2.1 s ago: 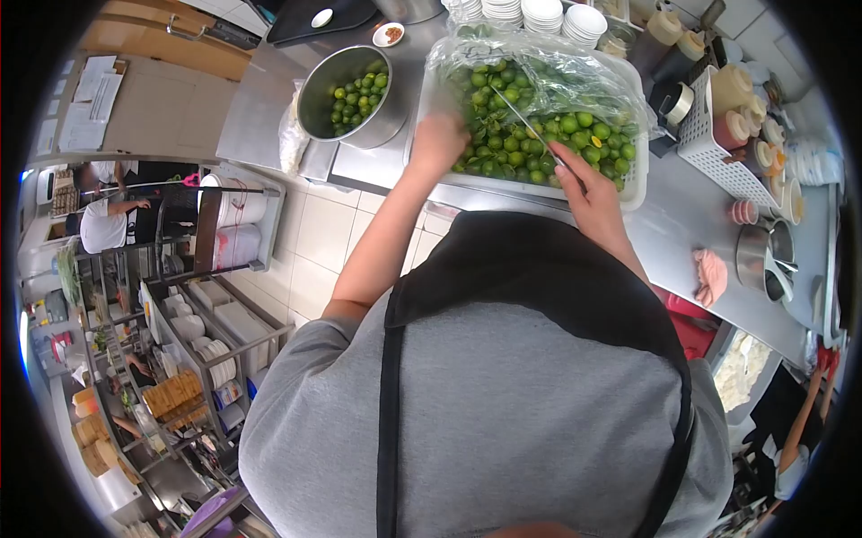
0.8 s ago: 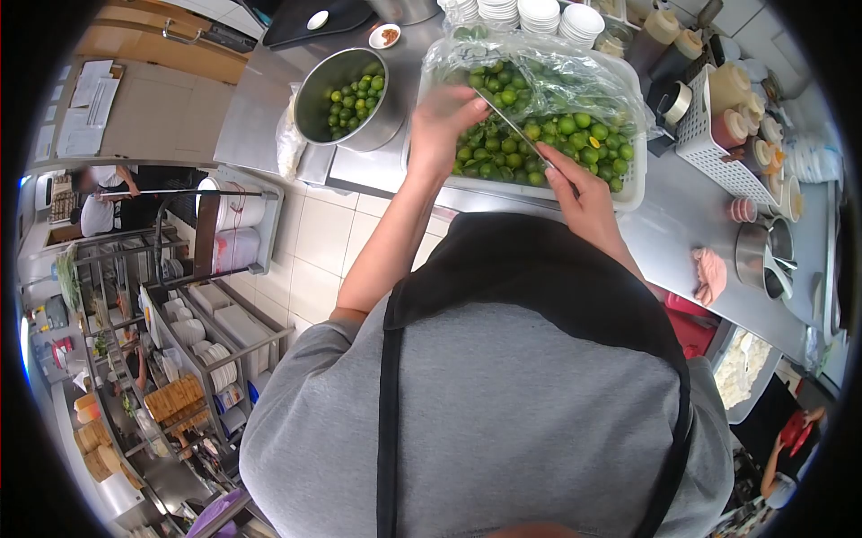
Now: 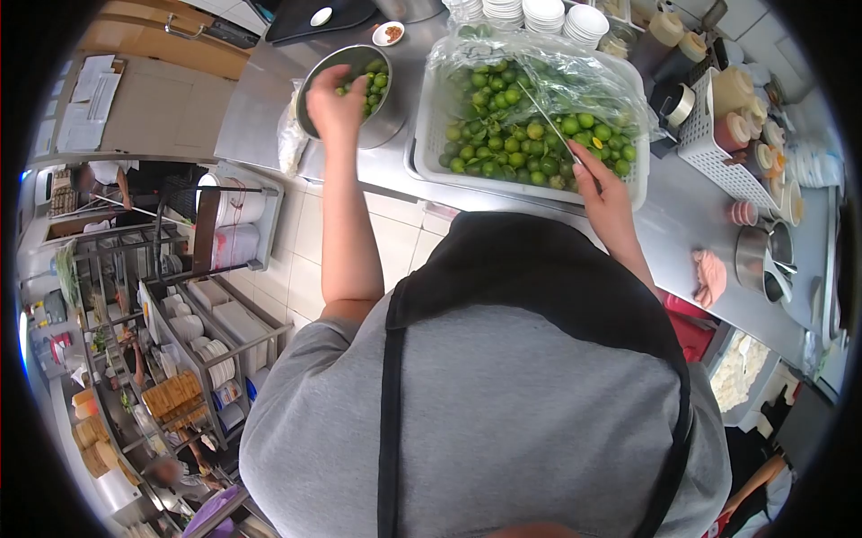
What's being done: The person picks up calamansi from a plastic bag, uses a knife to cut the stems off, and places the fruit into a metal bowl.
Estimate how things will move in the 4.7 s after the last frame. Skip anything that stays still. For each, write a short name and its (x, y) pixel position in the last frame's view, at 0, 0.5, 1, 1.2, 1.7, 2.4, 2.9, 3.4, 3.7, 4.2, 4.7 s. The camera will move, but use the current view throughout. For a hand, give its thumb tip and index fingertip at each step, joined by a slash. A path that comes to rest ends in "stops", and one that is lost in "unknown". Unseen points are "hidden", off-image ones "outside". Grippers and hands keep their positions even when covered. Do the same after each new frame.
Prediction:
kitchen knife: (556, 132) (558, 127) (535, 131) (538, 131) (553, 130) (537, 137) (537, 134) (535, 134) (550, 133) (565, 127) (539, 138)
green calamansi: hidden hidden (493, 98) (495, 98) (505, 103) (493, 91) (492, 91) (507, 105) (397, 66) hidden hidden
green calamansi: hidden hidden hidden hidden hidden hidden hidden hidden hidden (513, 92) (478, 93)
left hand: (355, 74)/(339, 66) (486, 88)/(483, 73) (482, 93)/(482, 81) (483, 95)/(485, 82) (493, 102)/(495, 82) (484, 90)/(482, 80) (489, 97)/(482, 78) (505, 102)/(502, 92) (390, 68)/(385, 61) (515, 94)/(508, 83) (460, 96)/(465, 78)
right hand: (576, 164)/(574, 143) (579, 163)/(576, 141) (559, 166)/(553, 142) (562, 166)/(556, 143) (569, 159)/(562, 140) (563, 168)/(557, 140) (565, 172)/(559, 145) (562, 165)/(555, 136) (572, 168)/(567, 142) (586, 166)/(583, 142) (562, 172)/(555, 145)

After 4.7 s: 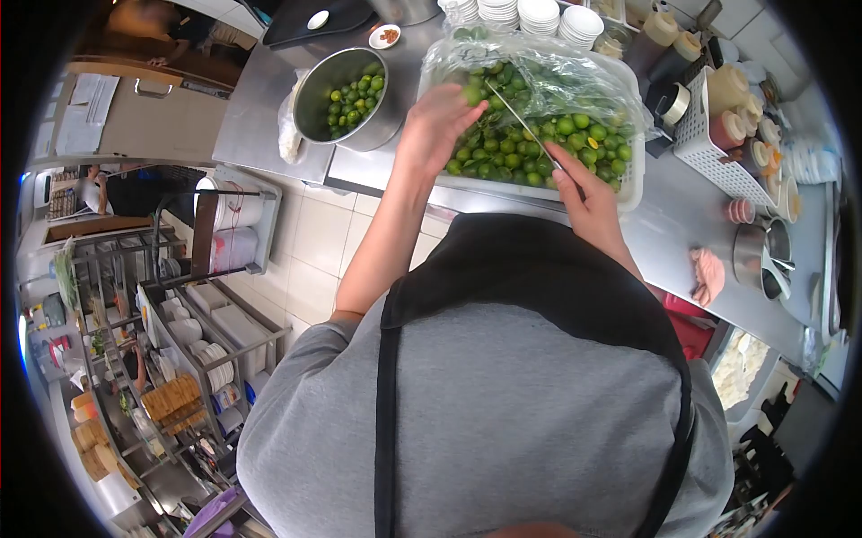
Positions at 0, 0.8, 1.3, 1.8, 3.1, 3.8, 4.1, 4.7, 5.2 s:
kitchen knife: (533, 137) (547, 124) (532, 140) (541, 139) (536, 136) (553, 122) (530, 135) (535, 127) (561, 121)
green calamansi: (473, 94) (530, 130) (489, 92) (404, 66) hidden hidden hidden hidden hidden
green calamansi: hidden hidden hidden hidden (478, 99) (490, 100) (479, 86) (507, 104) hidden
left hand: (455, 97)/(460, 79) (526, 139)/(525, 116) (486, 101)/(481, 83) (397, 66)/(397, 59) (477, 101)/(476, 84) (482, 99)/(485, 83) (477, 90)/(475, 75) (499, 102)/(501, 92) (533, 138)/(530, 118)
right hand: (557, 171)/(550, 145) (567, 156)/(563, 128) (559, 172)/(553, 144) (561, 167)/(555, 146) (559, 169)/(551, 146) (572, 158)/(567, 137) (558, 169)/(549, 142) (559, 158)/(552, 132) (582, 159)/(577, 136)

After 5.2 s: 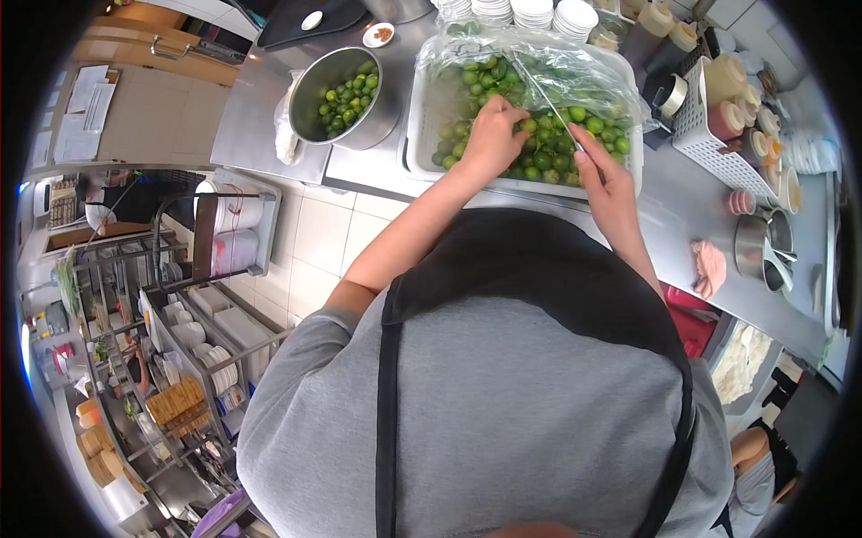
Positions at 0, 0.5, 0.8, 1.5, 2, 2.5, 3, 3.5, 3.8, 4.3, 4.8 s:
kitchen knife: (556, 114) (530, 126) (523, 131) (527, 134) (524, 122) (538, 126) (539, 122) (518, 131) (524, 130) (526, 136) (525, 128)
green calamansi: (527, 125) (477, 93) (472, 85) (475, 84) (499, 104) hidden hidden hidden hidden hidden hidden
green calamansi: hidden hidden hidden hidden hidden hidden (462, 120) (463, 80) (473, 89) (469, 83) (481, 85)
left hand: (529, 132)/(526, 112) (473, 101)/(475, 80) (467, 87)/(467, 73) (472, 86)/(471, 72) (492, 102)/(494, 90) (399, 81)/(390, 72) (448, 121)/(450, 108) (456, 88)/(454, 73) (473, 96)/(468, 83) (470, 90)/(462, 74) (469, 90)/(469, 77)
right hand: (579, 152)/(573, 129) (556, 159)/(548, 133) (552, 163)/(545, 136) (554, 162)/(547, 136) (550, 149)/(542, 124) (561, 157)/(556, 134) (564, 158)/(559, 135) (547, 160)/(537, 132) (551, 159)/(543, 133) (551, 165)/(542, 137) (553, 154)/(544, 129)

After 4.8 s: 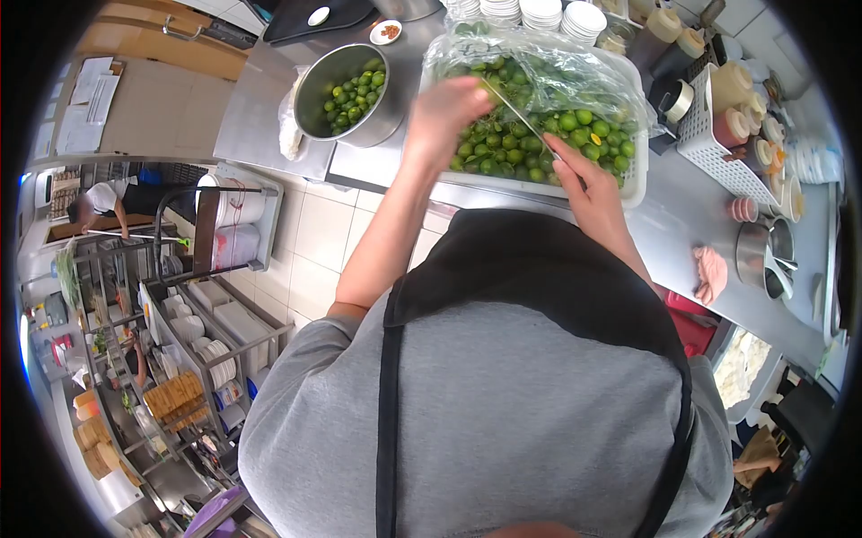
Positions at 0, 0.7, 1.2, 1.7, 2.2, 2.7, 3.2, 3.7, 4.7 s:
kitchen knife: (532, 130) (553, 127) (534, 132) (554, 125) (541, 130) (561, 118) (609, 119) (615, 140) (612, 157)
green calamansi: hidden hidden (489, 96) (501, 95) (491, 90) (561, 212) (561, 212) (561, 212) (544, 194)
left hand: (477, 91)/(476, 78) (525, 133)/(503, 131) (486, 101)/(482, 85) (494, 99)/(497, 80) (483, 95)/(481, 78) (498, 109)/(501, 99) (540, 150)/(534, 142) (541, 219)/(543, 213) (546, 208)/(554, 183)
right hand: (559, 158)/(551, 133) (573, 162)/(568, 138) (560, 165)/(553, 138) (576, 162)/(571, 139) (565, 162)/(556, 140) (575, 149)/(570, 127) (616, 153)/(616, 128) (623, 175)/(624, 150) (630, 192)/(623, 168)

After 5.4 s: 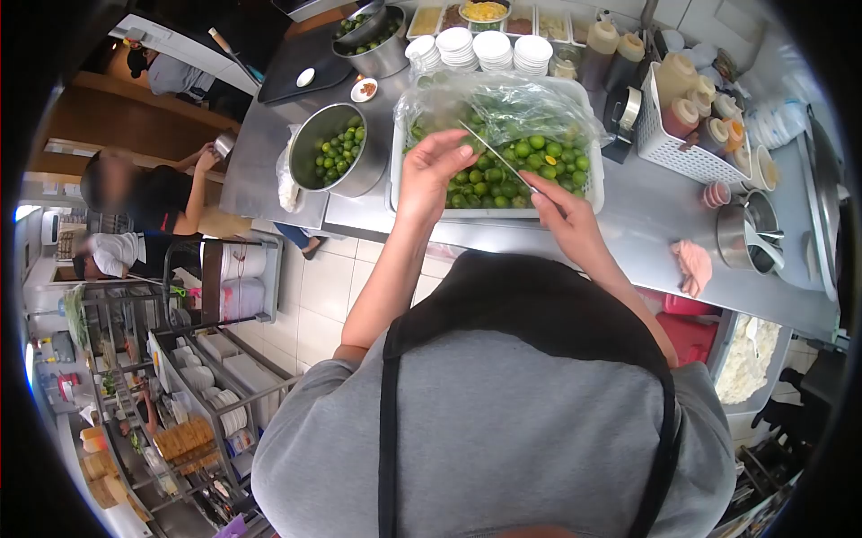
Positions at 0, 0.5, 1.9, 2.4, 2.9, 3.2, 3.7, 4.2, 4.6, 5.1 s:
kitchen knife: (510, 168) (503, 154) (501, 155) (492, 156) (482, 167) (480, 168) (486, 161) (476, 160) (509, 162) (525, 143)
green calamansi: (473, 144) (453, 137) hidden hidden hidden hidden hidden hidden hidden hidden
green calamansi: hidden hidden hidden hidden (437, 145) (435, 140) (443, 134) (450, 141) (342, 123) hidden
left hand: (466, 146)/(465, 130) (446, 141)/(447, 123) (419, 152)/(416, 148) (432, 164)/(429, 158) (433, 148)/(433, 130) (429, 138)/(429, 128) (442, 138)/(439, 124) (444, 142)/(444, 131) (342, 123)/(337, 118) (434, 89)/(430, 77)
right hand: (535, 195)/(526, 173) (521, 180)/(514, 164) (523, 181)/(518, 163) (516, 183)/(511, 163) (507, 189)/(499, 167) (506, 192)/(498, 169) (513, 185)/(506, 165) (502, 180)/(493, 159) (527, 186)/(522, 170) (546, 171)/(542, 153)

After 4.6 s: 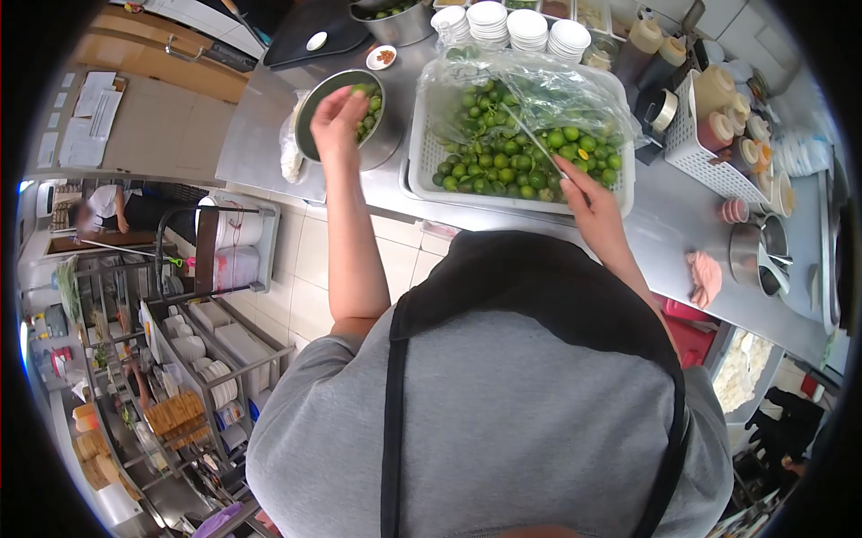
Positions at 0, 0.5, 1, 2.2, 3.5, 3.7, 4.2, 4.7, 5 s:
kitchen knife: (545, 153) (565, 136) (558, 137) (607, 119) (607, 83) (598, 82) (635, 45) (607, 102) (605, 114)
clear plastic bag of calamansi: (532, 97) (537, 94) (517, 100) (527, 104) (520, 115) (516, 115) (504, 81) (529, 124) (526, 114)
left hand: (361, 91)/(355, 86) (465, 64)/(462, 50) (436, 87)/(440, 78) (487, 94)/(473, 66) (474, 75)/(470, 64) (463, 72)/(462, 65) (424, 4)/outside (480, 172)/(474, 119) (444, 137)/(461, 108)
right hand: (564, 182)/(558, 163) (586, 169)/(581, 148) (580, 171)/(572, 147) (605, 140)/(617, 119) (597, 89)/(608, 88) (590, 87)/(598, 91) (611, 65)/(612, 68) (599, 115)/(604, 110) (596, 125)/(606, 124)

